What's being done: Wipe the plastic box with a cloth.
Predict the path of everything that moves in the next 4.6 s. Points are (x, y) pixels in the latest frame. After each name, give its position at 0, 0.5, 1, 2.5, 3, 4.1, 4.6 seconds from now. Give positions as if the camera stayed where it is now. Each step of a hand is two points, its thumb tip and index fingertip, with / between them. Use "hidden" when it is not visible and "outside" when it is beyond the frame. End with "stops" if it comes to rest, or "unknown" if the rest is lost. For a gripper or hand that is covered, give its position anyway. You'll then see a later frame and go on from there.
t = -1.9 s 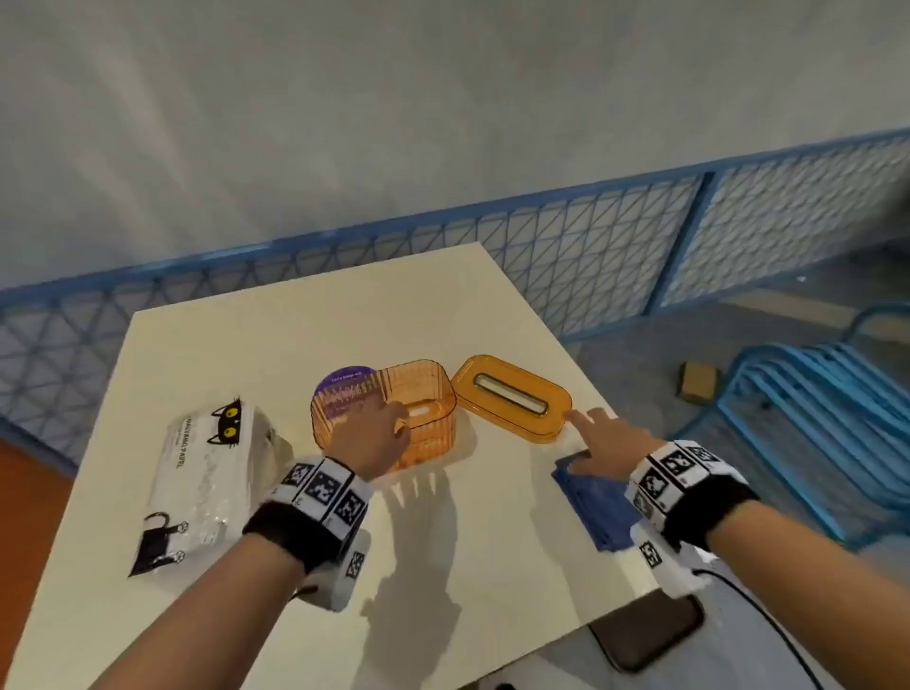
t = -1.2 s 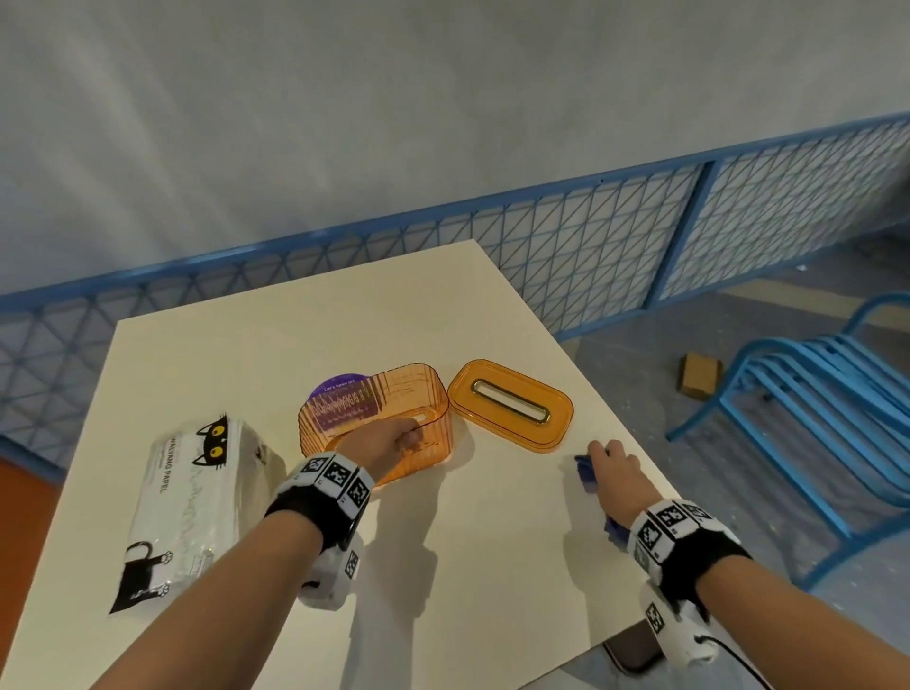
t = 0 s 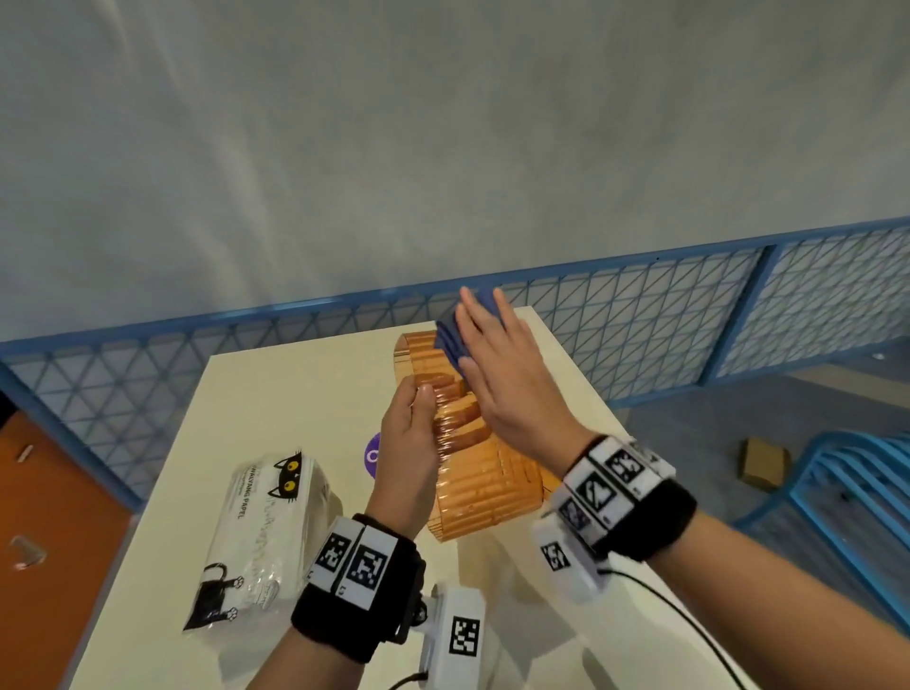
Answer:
orange translucent plastic box: (464, 444) (455, 417) (451, 398) (455, 437) (420, 458) (426, 431) (415, 436)
blue cloth: (462, 331) (469, 380) (463, 378) (479, 390) (438, 470) (429, 370) (422, 383)
left hand: (425, 379)/(451, 366) (422, 377)/(451, 368) (424, 364)/(446, 337) (463, 425)/(481, 382) (416, 428)/(455, 422) (452, 424)/(435, 382) (374, 379)/(410, 351)
right hand: (460, 355)/(455, 302) (459, 419)/(447, 367) (463, 416)/(446, 361) (468, 345)/(467, 382) (424, 439)/(408, 420) (422, 341)/(408, 293) (404, 422)/(378, 369)

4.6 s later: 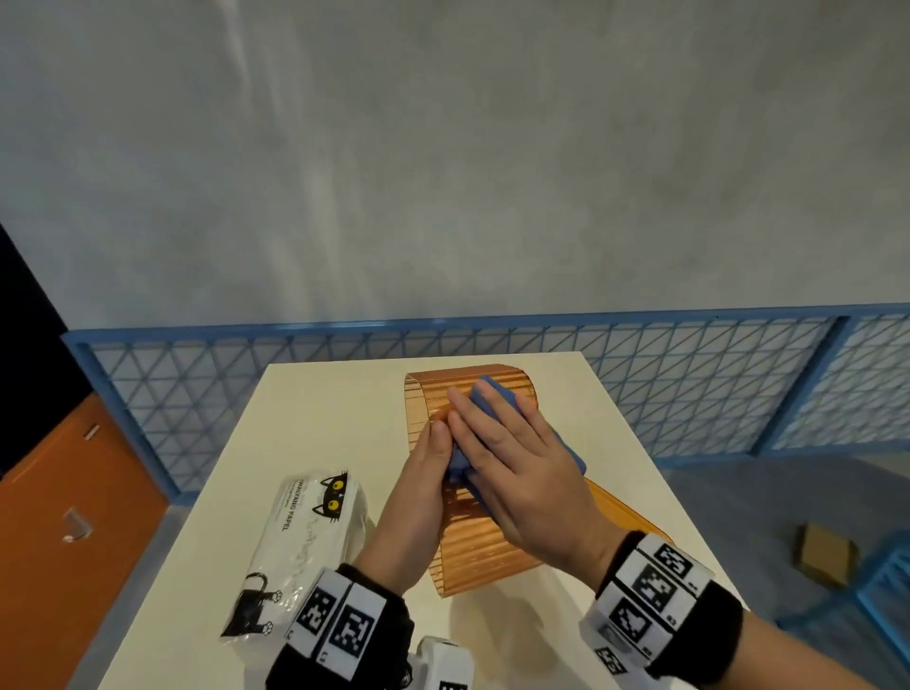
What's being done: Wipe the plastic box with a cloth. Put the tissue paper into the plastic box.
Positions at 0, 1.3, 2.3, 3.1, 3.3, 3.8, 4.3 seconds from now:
orange translucent plastic box: (476, 479) (463, 482) (455, 504) (465, 527) (466, 525) (480, 526) (485, 526)
blue cloth: (498, 431) (491, 461) (624, 593) (614, 647) (616, 644) (614, 649) (616, 642)
left hand: (445, 418)/(478, 394) (501, 507)/(508, 462) (526, 522)/(528, 528) (549, 518)/(539, 519) (551, 542)/(532, 521) (510, 554)/(521, 562) (514, 535)/(514, 511)
right hand: (468, 464)/(448, 408) (475, 408)/(454, 383) (608, 557)/(598, 551) (594, 604)/(592, 571) (627, 642)/(597, 594) (610, 633)/(603, 592) (559, 580)/(550, 544)

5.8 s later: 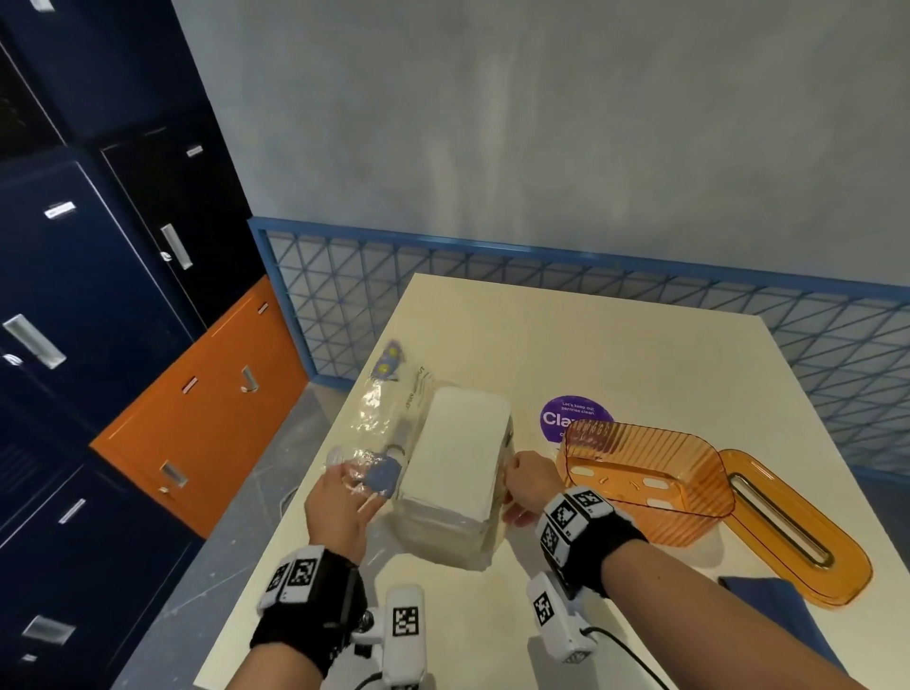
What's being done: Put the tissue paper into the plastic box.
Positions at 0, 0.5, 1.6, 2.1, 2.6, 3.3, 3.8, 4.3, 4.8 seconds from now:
orange translucent plastic box: (647, 481) (647, 481) (647, 481) (642, 482) (638, 483) (624, 480) (622, 489) stops
stack of white tissues: (456, 452) (456, 452) (456, 452) (456, 452) (458, 442) (505, 399) (681, 420) (651, 423) (643, 433)
left hand: (351, 469)/(368, 461) (341, 496)/(354, 503) (513, 416)/(489, 433) (494, 441)/(469, 422) (482, 430)/(467, 423) (489, 440)/(502, 424) (648, 464)/(659, 430) (569, 381)/(595, 400) (580, 396)/(551, 377)
right hand: (512, 476)/(504, 491) (512, 464)/(508, 491) (725, 467)/(739, 460) (702, 466)/(708, 463) (700, 466)/(704, 469) (695, 467)/(701, 468) (691, 400)/(675, 406) (700, 395)/(678, 402) (701, 428)/(692, 423)

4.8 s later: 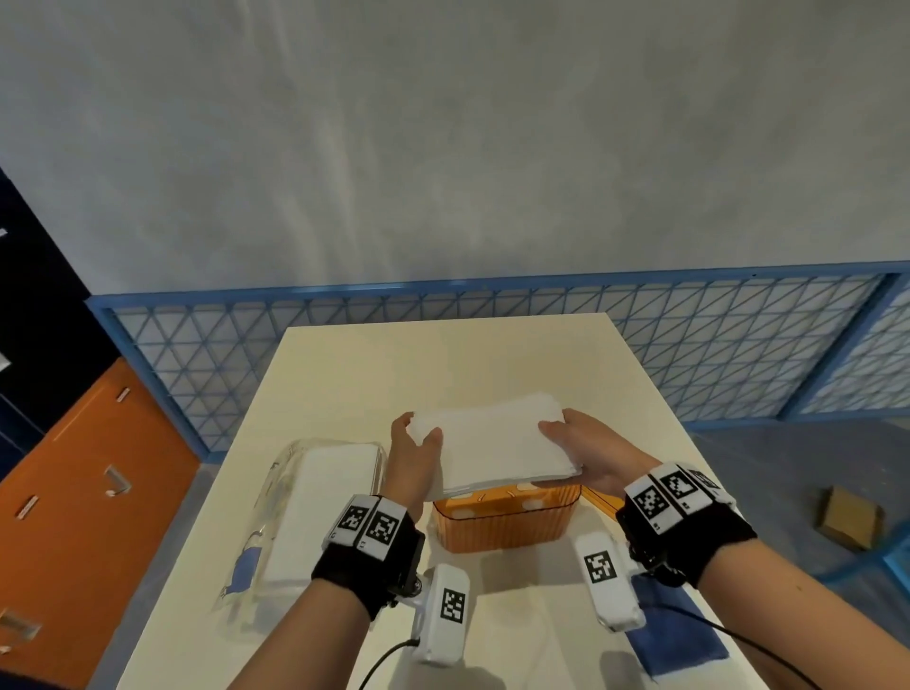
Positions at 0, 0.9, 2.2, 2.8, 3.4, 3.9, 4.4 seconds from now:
stack of white tissues: (493, 445) (506, 479) (502, 500) (495, 496) stops
stack of white tissues: (321, 509) (321, 509) (321, 509) (321, 509) (325, 496) (324, 499) (384, 436)
left hand: (434, 424)/(410, 410) (456, 463)/(466, 444) (467, 486)/(481, 445) (377, 499)/(346, 479) (345, 484)/(340, 480) (343, 506)/(338, 480) (362, 459)/(377, 436)
right hand: (536, 430)/(534, 426) (548, 464)/(556, 402) (528, 476)/(518, 454) (564, 462)/(551, 435) (565, 467)/(553, 437) (563, 468)/(551, 437) (503, 398)/(495, 432)

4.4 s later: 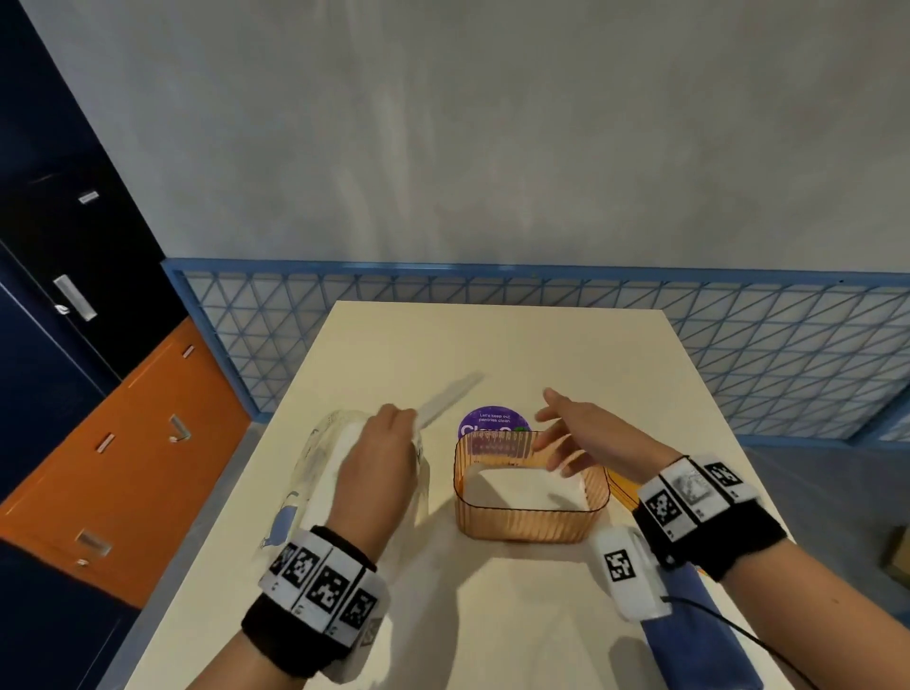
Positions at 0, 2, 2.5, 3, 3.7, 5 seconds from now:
stack of white tissues: (419, 415) (534, 470) (528, 479) (532, 473) (515, 483) (515, 483)
stack of white tissues: hidden (365, 470) (365, 470) (365, 470) (365, 470) (352, 434)
left hand: (396, 436)/(413, 414) (482, 460)/(477, 455) unknown
right hand: (543, 390)/(532, 424) (570, 471)/(567, 459) (555, 494)/(548, 471) (560, 457)/(549, 440) (595, 465)/(589, 463) (599, 466)/(594, 459)

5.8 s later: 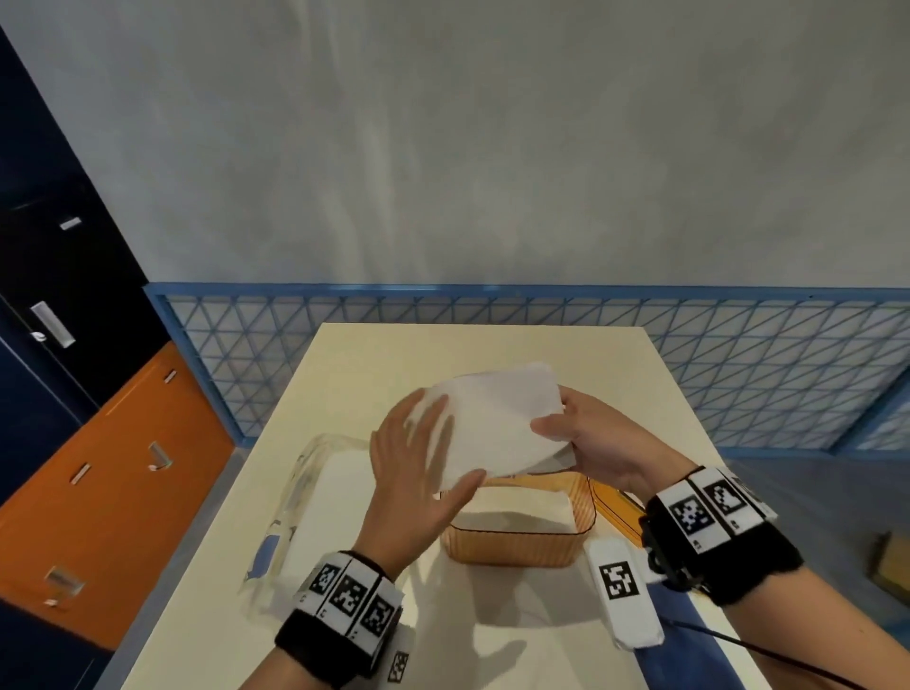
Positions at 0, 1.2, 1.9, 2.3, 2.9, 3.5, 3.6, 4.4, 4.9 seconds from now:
stack of white tissues: (492, 424) (333, 467) (325, 492) (325, 487) (394, 441) (508, 493) (505, 495) (503, 503) (513, 506)
left hand: (486, 470)/(450, 399) (309, 476)/(304, 458) (322, 528)/(320, 512) (321, 516)/(317, 496) (364, 433)/(373, 432) (444, 477)/(438, 468) (445, 482)/(443, 470) (446, 493)/(453, 463) (469, 502)/(470, 492)
right hand: (525, 428)/(508, 397) (411, 451)/(412, 425) (407, 485)/(385, 464) (397, 483)/(383, 458) (458, 443)/(450, 426) (561, 501)/(557, 487) (554, 498)/(556, 491) (565, 479)/(553, 453) (552, 515)/(536, 495)

